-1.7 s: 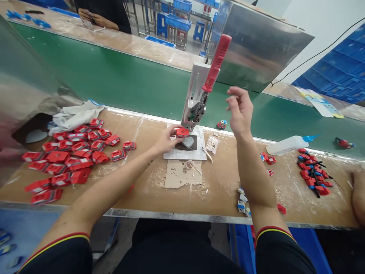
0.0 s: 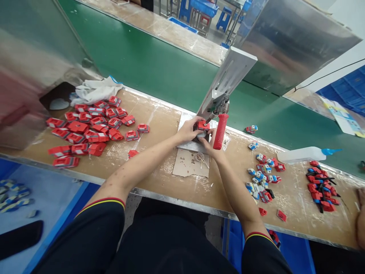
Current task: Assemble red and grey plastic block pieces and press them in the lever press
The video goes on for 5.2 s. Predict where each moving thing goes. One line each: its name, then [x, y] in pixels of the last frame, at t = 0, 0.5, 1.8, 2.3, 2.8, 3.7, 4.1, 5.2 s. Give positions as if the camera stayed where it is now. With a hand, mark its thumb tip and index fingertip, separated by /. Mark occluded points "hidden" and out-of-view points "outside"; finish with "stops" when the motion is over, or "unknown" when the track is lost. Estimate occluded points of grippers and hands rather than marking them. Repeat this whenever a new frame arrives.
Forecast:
red plastic block piece: hidden hidden hidden hidden [137, 163] [184, 138] [190, 144] [198, 157]
cotton swab: [204, 162] [204, 162] [204, 162] [204, 162] [204, 162] [203, 156] [214, 155] [204, 158]
right hand: [200, 136]/[205, 131] [201, 136]/[212, 125] [188, 124]/[195, 133] [247, 139]/[242, 155] [202, 166]/[202, 159] [203, 155]/[203, 159] [221, 152]/[224, 157] [209, 157]/[212, 162]

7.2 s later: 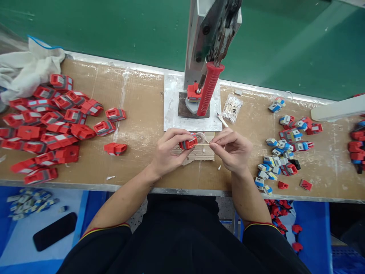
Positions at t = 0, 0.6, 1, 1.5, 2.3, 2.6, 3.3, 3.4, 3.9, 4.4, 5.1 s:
red plastic block piece: [188, 143] [186, 142] [178, 132] [183, 135] [184, 138] [180, 134] [186, 144] [188, 147] [189, 143] [181, 105] [179, 104]
grey, yellow and blue block piece: hidden hidden hidden [274, 129] [209, 138] [193, 143] [191, 157] [192, 160] [193, 155] hidden hidden
left hand: [193, 145]/[193, 140] [193, 145]/[192, 139] [186, 141]/[180, 125] [190, 146]/[186, 129] [190, 149]/[186, 124] [183, 141]/[184, 132] [192, 166]/[178, 129] [193, 172]/[180, 132] [193, 166]/[188, 133] [176, 111]/[193, 92] [178, 111]/[195, 93]
right hand: [209, 143]/[215, 148] [208, 139]/[211, 142] [293, 137]/[293, 135] [264, 134]/[266, 122] [212, 143]/[212, 131] [196, 148]/[198, 139] [194, 160]/[194, 137] [194, 168]/[192, 134] [195, 164]/[191, 135] [208, 132]/[205, 122] [231, 81]/[234, 64]

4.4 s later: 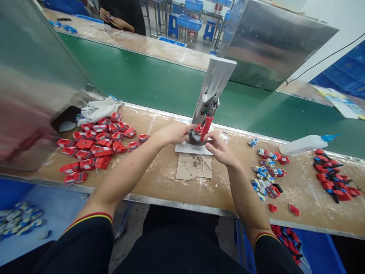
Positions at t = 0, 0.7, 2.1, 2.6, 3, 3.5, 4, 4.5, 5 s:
red and grey block assembly: [198, 129] [198, 129] [228, 122] [234, 121] stops
red plastic block piece: [190, 135] [189, 135] [182, 129] [195, 126] [199, 129] stops
red press lever handle: [206, 129] [239, 59] [239, 59] [239, 59] [230, 121] [217, 132] [216, 134] [217, 133] [212, 128]
left hand: [186, 139]/[197, 129] [187, 139]/[199, 130] [188, 134]/[182, 127] [195, 132]/[194, 122] [198, 134]/[199, 125] stops
right hand: [208, 146]/[205, 144] [218, 124]/[219, 118] [229, 120]/[229, 117] [250, 84]/[255, 65] [217, 115]/[218, 102] [211, 128]/[212, 123] [210, 130]/[209, 126] [215, 134]/[212, 127] [182, 130]/[190, 135]

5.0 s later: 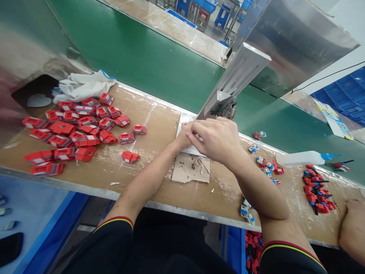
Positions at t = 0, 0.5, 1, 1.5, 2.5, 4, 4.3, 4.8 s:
red plastic block piece: [131, 157] [131, 157] [134, 160] [188, 147] [191, 151] [193, 165] [191, 162] [192, 161]
red press lever handle: [222, 131] [219, 124] [217, 130] stops
right hand: [189, 129]/[196, 135] [204, 142]/[206, 149] [211, 164]/[210, 164] [204, 161]/[203, 163] [203, 160]/[203, 164] [213, 165]/[216, 170] [211, 161]/[212, 166] [216, 165]/[219, 170]

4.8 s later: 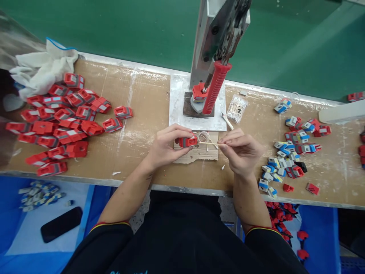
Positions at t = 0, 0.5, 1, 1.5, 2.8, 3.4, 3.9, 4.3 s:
red plastic block piece: [188, 141] [188, 142] [187, 141] [181, 137] [182, 130] [186, 137] [185, 148] [178, 149]
grey, yellow and blue block piece: hidden hidden hidden hidden [210, 133] [206, 140] [195, 147] [188, 150]
cotton swab: [210, 143] [200, 146] [204, 145] [215, 143] hidden hidden hidden hidden
left hand: [194, 146]/[195, 139] [195, 147]/[195, 140] [193, 146]/[194, 139] [188, 143]/[187, 132] [186, 140]/[184, 122] [192, 147]/[190, 130] [183, 141]/[199, 137] [178, 135]/[188, 136]
right hand: [220, 143]/[225, 149] [206, 147]/[211, 151] [210, 145]/[215, 150] [225, 140]/[224, 134] [211, 142]/[211, 124] [203, 144]/[200, 134] [201, 149]/[191, 149] [192, 154]/[178, 155]

